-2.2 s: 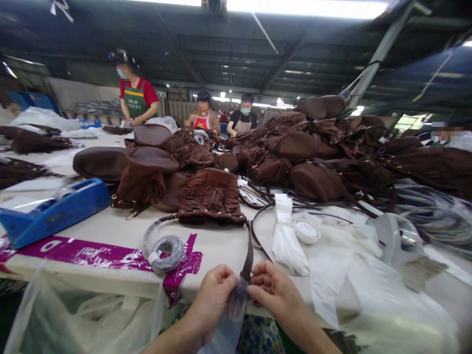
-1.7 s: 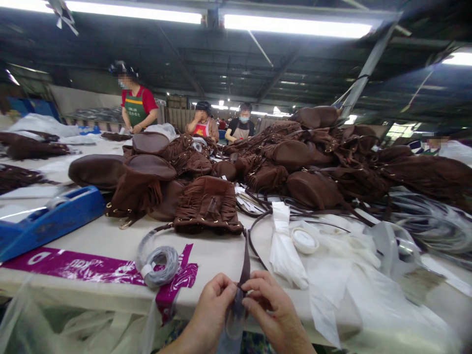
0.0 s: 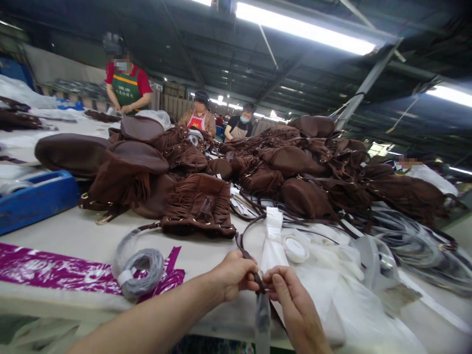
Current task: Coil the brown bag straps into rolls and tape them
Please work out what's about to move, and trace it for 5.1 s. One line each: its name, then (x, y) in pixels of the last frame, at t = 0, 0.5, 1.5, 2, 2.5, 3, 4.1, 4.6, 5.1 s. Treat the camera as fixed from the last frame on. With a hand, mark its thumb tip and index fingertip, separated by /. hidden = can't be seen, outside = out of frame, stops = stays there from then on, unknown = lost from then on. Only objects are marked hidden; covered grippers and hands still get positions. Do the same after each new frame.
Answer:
brown strap with gold clasp: (260, 290) (255, 290) (238, 293) (196, 287) (200, 272) (201, 292) (213, 291) (223, 295) (224, 290)
clear plastic sleeve: (263, 321) (261, 325) (237, 335) (169, 313) (171, 304) (181, 308) (203, 306) (212, 316) (215, 315)
left hand: (259, 272)/(257, 264) (255, 280)/(254, 269) (243, 306)/(239, 296) (202, 273)/(200, 306) (203, 283)/(200, 273) (218, 277)/(220, 280) (241, 259)/(231, 287) (232, 264)/(242, 274) (237, 251)/(244, 264)
right hand: (273, 272)/(267, 277) (255, 285)/(244, 292) (243, 276)/(238, 260) (215, 269)/(206, 272) (215, 262)/(214, 269) (217, 267)/(215, 273) (231, 263)/(232, 268) (243, 248)/(244, 248) (236, 250)/(240, 246)

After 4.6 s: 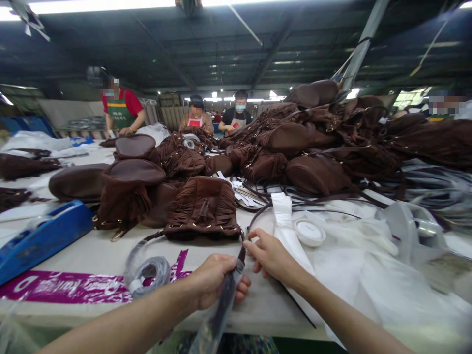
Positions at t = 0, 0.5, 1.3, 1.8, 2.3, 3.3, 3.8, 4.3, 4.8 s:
brown strap with gold clasp: (229, 293) (231, 287) (240, 280) (264, 265) (258, 256) (278, 240) (262, 215) (239, 224) (239, 232)
clear plastic sleeve: (219, 315) (225, 313) (238, 303) (274, 283) (264, 269) (279, 235) (263, 214) (239, 224) (239, 232)
brown fringed bag: (203, 208) (203, 208) (203, 208) (197, 210) (198, 211) (190, 212) stops
left hand: (235, 260)/(246, 268) (240, 246)/(248, 258) (247, 241)/(253, 246) (242, 234)/(246, 231) (242, 236)/(243, 239) (236, 236)/(236, 245) (257, 218)/(258, 233) (250, 221)/(245, 236) (239, 234)/(244, 232)
right hand: (245, 242)/(247, 241) (239, 245)/(243, 241) (250, 233)/(256, 243) (255, 265)/(259, 263) (246, 241)/(245, 248) (285, 241)/(277, 225) (261, 215)/(256, 202) (238, 230)/(226, 221) (239, 239)/(228, 230)

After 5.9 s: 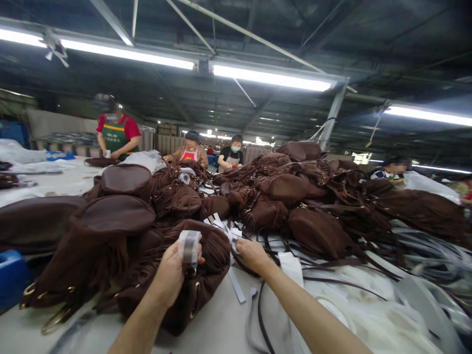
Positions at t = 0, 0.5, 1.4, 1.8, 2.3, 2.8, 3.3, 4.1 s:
brown strap with gold clasp: (190, 248) (219, 270) (234, 294) (263, 337) (272, 333) (278, 344) (277, 337) outside
clear plastic sleeve: (190, 248) (219, 270) (234, 294) (263, 337) (272, 333) (278, 344) (277, 337) hidden
brown fringed bag: (177, 275) (174, 284) (169, 286) (178, 286) (183, 284) stops
paper strip: hidden hidden (258, 281) (301, 342) outside outside outside outside
left hand: (199, 245)/(200, 238) (227, 262)/(229, 261) (240, 280)/(241, 257) (258, 311)/(256, 269) (259, 322)/(269, 288) (264, 327)/(279, 300) (260, 323)/(277, 300) (266, 339)/(285, 316)
right hand: (243, 250)/(238, 252) (221, 277)/(224, 272) (268, 309)/(265, 301) (292, 346)/outside outside outside outside (281, 329)/(278, 351)

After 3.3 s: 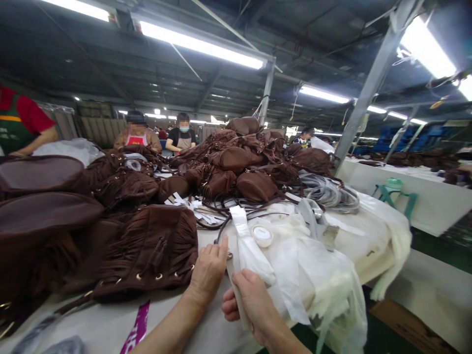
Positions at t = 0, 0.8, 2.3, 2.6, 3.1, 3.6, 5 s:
brown strap with gold clasp: (227, 258) (229, 268) (222, 256) (224, 258) (223, 263) (218, 260) hidden
paper strip: (237, 292) (235, 278) (223, 256) (225, 254) (222, 258) (217, 253) hidden
left hand: (217, 255)/(226, 236) (221, 262)/(231, 243) (221, 255)/(225, 259) (221, 261)/(224, 265) (222, 264)/(227, 267) (220, 256)/(220, 267) unknown
right hand: (232, 274)/(232, 282) (227, 249)/(228, 263) (224, 258)/(227, 263) (223, 260)/(230, 255) (224, 252)/(225, 259) (218, 251)/(216, 258) (319, 210)/(321, 211)

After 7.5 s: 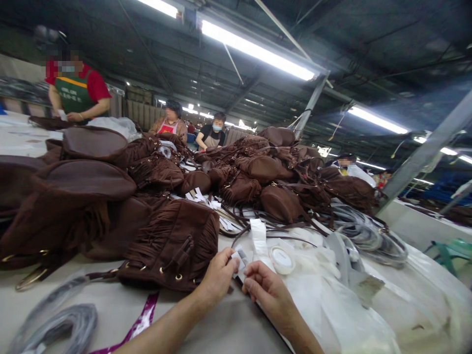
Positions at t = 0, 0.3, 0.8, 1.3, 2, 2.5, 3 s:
right hand: (242, 278)/(244, 278) (242, 283)/(245, 283) (239, 277)/(250, 271) (245, 274)/(252, 273) (238, 260)/(240, 276) (241, 278)/(250, 280) (235, 268)/(244, 272)

